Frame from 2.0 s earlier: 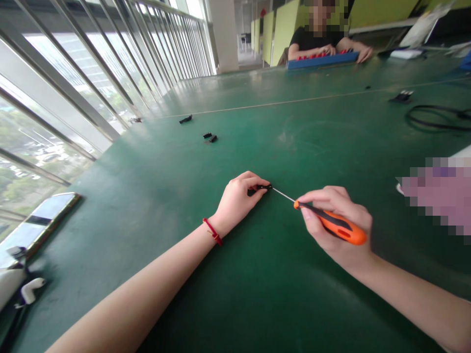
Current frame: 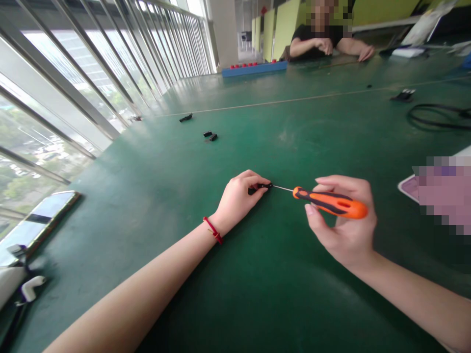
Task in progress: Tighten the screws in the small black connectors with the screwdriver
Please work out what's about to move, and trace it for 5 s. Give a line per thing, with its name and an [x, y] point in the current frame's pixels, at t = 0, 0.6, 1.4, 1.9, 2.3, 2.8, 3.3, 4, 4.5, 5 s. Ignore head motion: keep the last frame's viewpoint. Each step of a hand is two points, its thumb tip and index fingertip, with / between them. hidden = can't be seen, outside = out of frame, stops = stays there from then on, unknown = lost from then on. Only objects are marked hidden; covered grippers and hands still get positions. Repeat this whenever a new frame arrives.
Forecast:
orange and black screwdriver: [323, 201] [325, 216] [323, 210] [323, 213] [323, 214] [322, 214] [319, 203] [320, 206] [320, 213] [319, 206]
right hand: [306, 207]/[318, 186] [302, 209]/[304, 199] [305, 204]/[303, 203] [304, 207]/[303, 208] [304, 207]/[302, 208] [303, 207]/[302, 209] [304, 208]/[309, 190] [304, 208]/[309, 193] [302, 208]/[307, 189] [305, 207]/[308, 195]

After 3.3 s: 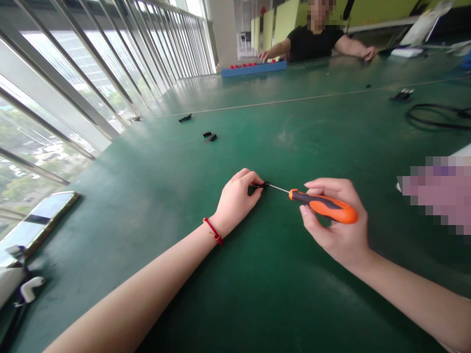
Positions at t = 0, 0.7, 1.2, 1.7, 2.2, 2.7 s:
orange and black screwdriver: [318, 203] [318, 206] [319, 213] [317, 206] [319, 214] [316, 209]
right hand: [303, 208]/[308, 190] [303, 207]/[308, 193] [301, 208]/[306, 189] [304, 207]/[307, 195] [300, 208]/[299, 199] [300, 205]/[298, 204]

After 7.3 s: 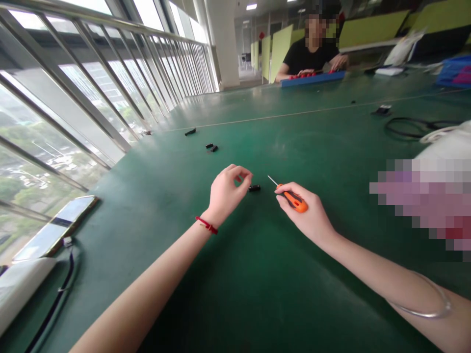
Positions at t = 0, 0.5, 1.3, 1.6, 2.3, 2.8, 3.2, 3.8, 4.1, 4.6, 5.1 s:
orange and black screwdriver: [288, 195] [282, 200] [290, 198] [300, 204] [295, 206] [295, 206] [296, 206] [293, 197] [292, 199] [293, 204] [293, 204]
left hand: [255, 177]/[256, 181] [253, 189]/[255, 188] [252, 191]/[258, 188] [251, 189]/[253, 188] [252, 190]/[254, 189] [252, 191]/[255, 191] [253, 190]/[254, 191] [254, 190]/[254, 191] [253, 191]/[254, 191] [251, 188]/[253, 188] [251, 187]/[253, 187]
right hand: [279, 199]/[277, 197] [277, 208]/[272, 203] [277, 198]/[273, 194] [285, 198]/[286, 198] [281, 202]/[281, 203] [282, 203]/[287, 190] [281, 203]/[285, 192] [283, 203]/[288, 186] [282, 204]/[284, 192] [280, 202]/[280, 199] [281, 202]/[280, 199]

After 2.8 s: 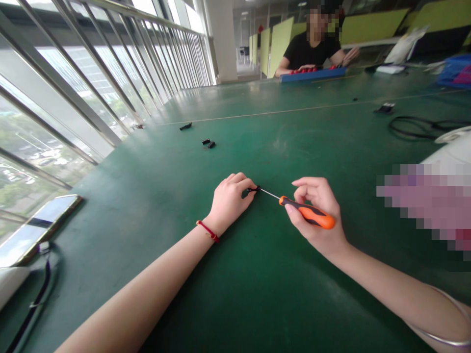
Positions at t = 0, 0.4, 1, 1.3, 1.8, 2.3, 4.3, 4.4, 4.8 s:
orange and black screwdriver: [302, 211] [303, 210] [300, 201] [299, 202] [299, 208] [300, 208] hidden hidden [321, 207]
right hand: [287, 207]/[293, 192] [286, 206]/[291, 194] [288, 207]/[295, 189] [287, 207]/[290, 195] [285, 205]/[284, 202] [286, 206]/[285, 202] unknown

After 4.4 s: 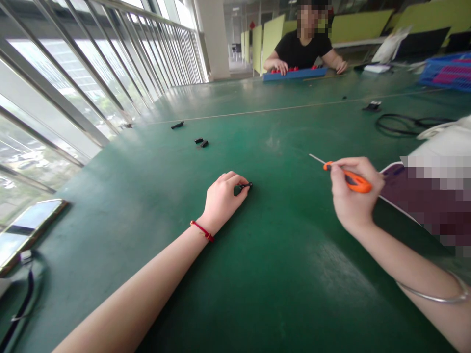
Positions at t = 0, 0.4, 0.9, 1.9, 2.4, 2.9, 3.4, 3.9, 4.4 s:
orange and black screwdriver: hidden [313, 204] [301, 206] [299, 205] [296, 198] [298, 208] [283, 203] [282, 204] [280, 205]

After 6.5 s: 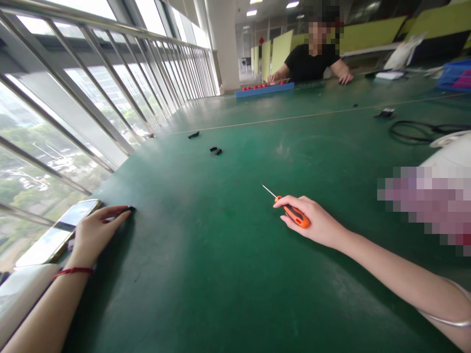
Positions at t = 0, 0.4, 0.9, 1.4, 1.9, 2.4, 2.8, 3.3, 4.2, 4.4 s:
orange and black screwdriver: [290, 209] [291, 208] [302, 204] [305, 206] [307, 202] [309, 199] [309, 203] [307, 204] [305, 207] [305, 198]
small black connector: [128, 210] [214, 199] [254, 188] [255, 189] stops
left hand: [130, 212]/[127, 209] [216, 201]/[217, 197] [256, 191]/[260, 189] [257, 191]/[262, 189] stops
right hand: [283, 220]/[276, 211] [283, 217]/[277, 210] [291, 207]/[286, 203] [294, 208]/[291, 203] [295, 202]/[296, 196] [301, 198]/[306, 186] [300, 200]/[304, 188] [298, 202]/[299, 194] [297, 207]/[298, 188] [298, 205]/[301, 186]

